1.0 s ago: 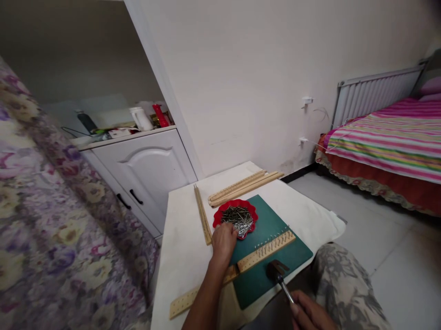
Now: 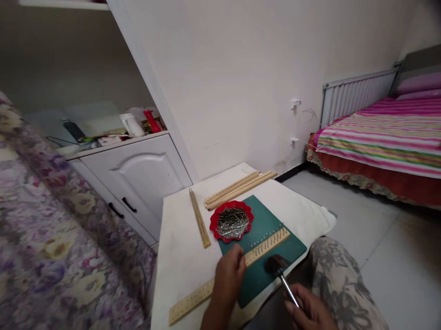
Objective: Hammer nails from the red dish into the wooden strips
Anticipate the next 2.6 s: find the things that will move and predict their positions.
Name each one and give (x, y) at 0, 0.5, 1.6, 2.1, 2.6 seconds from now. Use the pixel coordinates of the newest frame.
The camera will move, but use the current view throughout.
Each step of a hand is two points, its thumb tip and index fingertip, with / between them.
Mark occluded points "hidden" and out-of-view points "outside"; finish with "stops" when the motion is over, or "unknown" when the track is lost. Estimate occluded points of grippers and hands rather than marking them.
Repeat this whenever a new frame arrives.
claw hammer: (287, 287) (289, 285) (289, 282) (282, 275) (260, 266)
steel nail: (239, 244) (283, 308) (249, 252) stops
left hand: (242, 260)/(246, 262) (283, 311)/(280, 312) (245, 253)/(249, 257) (247, 252)/(251, 254) (247, 254)/(249, 259)
right hand: (285, 300)/(284, 302) (287, 300)/(287, 298) (288, 295)/(286, 295) (284, 287)/(281, 292) (261, 274)/(260, 283)

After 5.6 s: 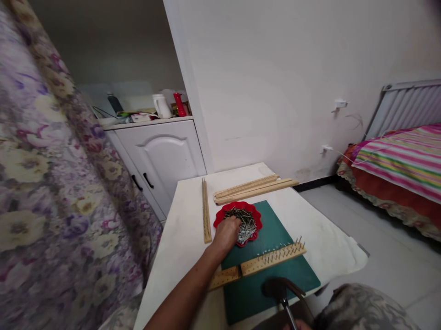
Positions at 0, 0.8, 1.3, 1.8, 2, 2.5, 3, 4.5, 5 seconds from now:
claw hammer: hidden hidden (300, 297) (308, 306) (313, 303) (309, 304) (307, 303) (282, 304) hidden
steel nail: hidden hidden outside (291, 316) (258, 269) (259, 261) (261, 260) (256, 263) hidden
left hand: (237, 228)/(242, 229) (229, 241)/(233, 246) (269, 321)/outside (286, 316)/(285, 320) (261, 276)/(261, 280) (258, 262)/(260, 266) (260, 263)/(264, 266) (252, 268)/(258, 267) (227, 235)/(232, 236)

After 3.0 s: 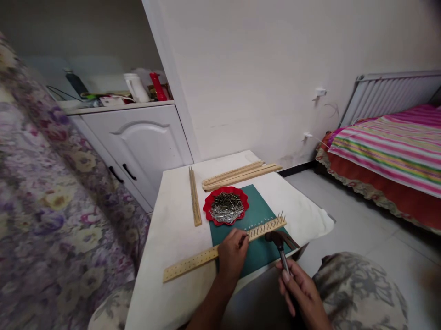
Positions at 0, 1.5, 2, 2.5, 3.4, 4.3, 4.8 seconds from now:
claw hammer: (284, 261) (264, 265) hidden hidden (273, 257) (280, 255) (277, 252)
steel nail: hidden hidden hidden hidden (259, 273) (242, 249) (239, 236)
left hand: (246, 237)/(249, 239) (239, 242)/(244, 241) (215, 218)/(219, 218) (216, 216)/(218, 220) (263, 276)/(263, 280) (243, 245)/(243, 248) (239, 234)/(242, 237)
right hand: (282, 270)/(278, 269) (265, 275)/(263, 281) unknown

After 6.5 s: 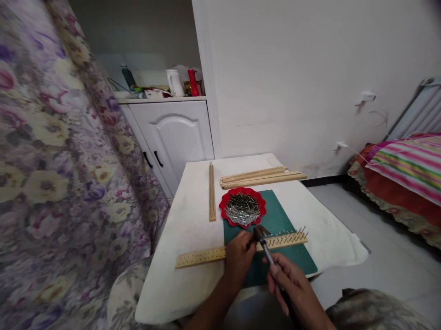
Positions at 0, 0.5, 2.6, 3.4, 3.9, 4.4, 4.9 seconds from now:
claw hammer: (269, 256) (272, 263) hidden (285, 260) (290, 259) stops
wooden strip studded with nails: (243, 248) (243, 248) (246, 240) stops
steel nail: hidden hidden hidden (270, 275) (277, 270) (260, 233) (261, 232)
left hand: (253, 242)/(256, 248) (249, 251)/(251, 243) (236, 216)/(238, 218) (266, 273)/(263, 272) (273, 264)/(271, 265) (260, 235)/(263, 237) (261, 234)/(263, 237)
right hand: (271, 262)/(265, 264) (275, 273)/(268, 274) unknown

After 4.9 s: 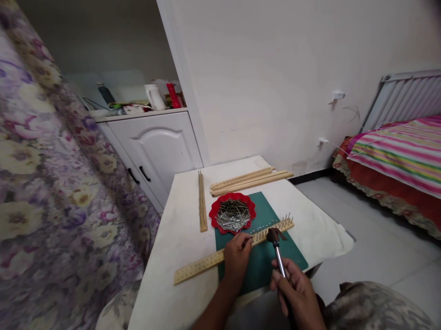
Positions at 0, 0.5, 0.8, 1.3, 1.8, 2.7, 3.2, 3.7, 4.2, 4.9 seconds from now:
claw hammer: (280, 260) (272, 260) (267, 255) (265, 257) (262, 276) (256, 281) (266, 270) (276, 265) stops
steel nail: hidden hidden hidden hidden hidden hidden (234, 246) (262, 281) (266, 276) (245, 235)
left hand: (251, 240)/(254, 242) (252, 240)/(256, 242) (251, 242)/(255, 245) (251, 242)/(255, 244) (227, 231)/(231, 231) (223, 223)/(224, 226) (229, 250)/(231, 254) (252, 285)/(255, 290) (264, 273)/(261, 276) (246, 235)/(247, 237)
right hand: (273, 268)/(273, 265) (268, 269)/(268, 269) (264, 263)/(263, 265) (262, 265)/(262, 267) (262, 289)/(261, 295) (254, 296)/(256, 301) (263, 284)/(262, 281) (269, 276)/(269, 272) (273, 276)/(272, 272) (271, 275)/(268, 272)

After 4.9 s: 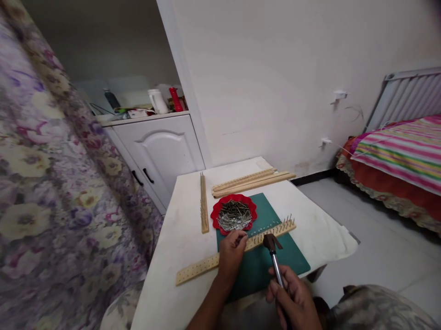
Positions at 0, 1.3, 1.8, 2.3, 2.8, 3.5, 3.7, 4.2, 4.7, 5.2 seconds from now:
claw hammer: (276, 267) (259, 254) (255, 254) (262, 257) (267, 257) (269, 257) (269, 256) (281, 254) (284, 254) (280, 257)
steel nail: hidden hidden hidden hidden hidden hidden (239, 222) (262, 255) (272, 270) (263, 268)
left hand: (247, 236)/(248, 238) (246, 240)/(250, 241) (245, 242)/(249, 244) (246, 242)/(249, 244) (237, 226)/(243, 225) (241, 224)/(241, 229) (237, 222)/(241, 224) (254, 249)/(257, 253) (267, 268)/(269, 271) (260, 266)/(264, 270)
right hand: (271, 277)/(269, 274) (256, 260)/(255, 263) (254, 260)/(253, 265) (259, 264)/(257, 265) (266, 266)/(263, 267) (268, 267)/(265, 269) (268, 267)/(265, 268) (273, 260)/(273, 256) (278, 265)/(277, 258) (278, 267)/(276, 262)

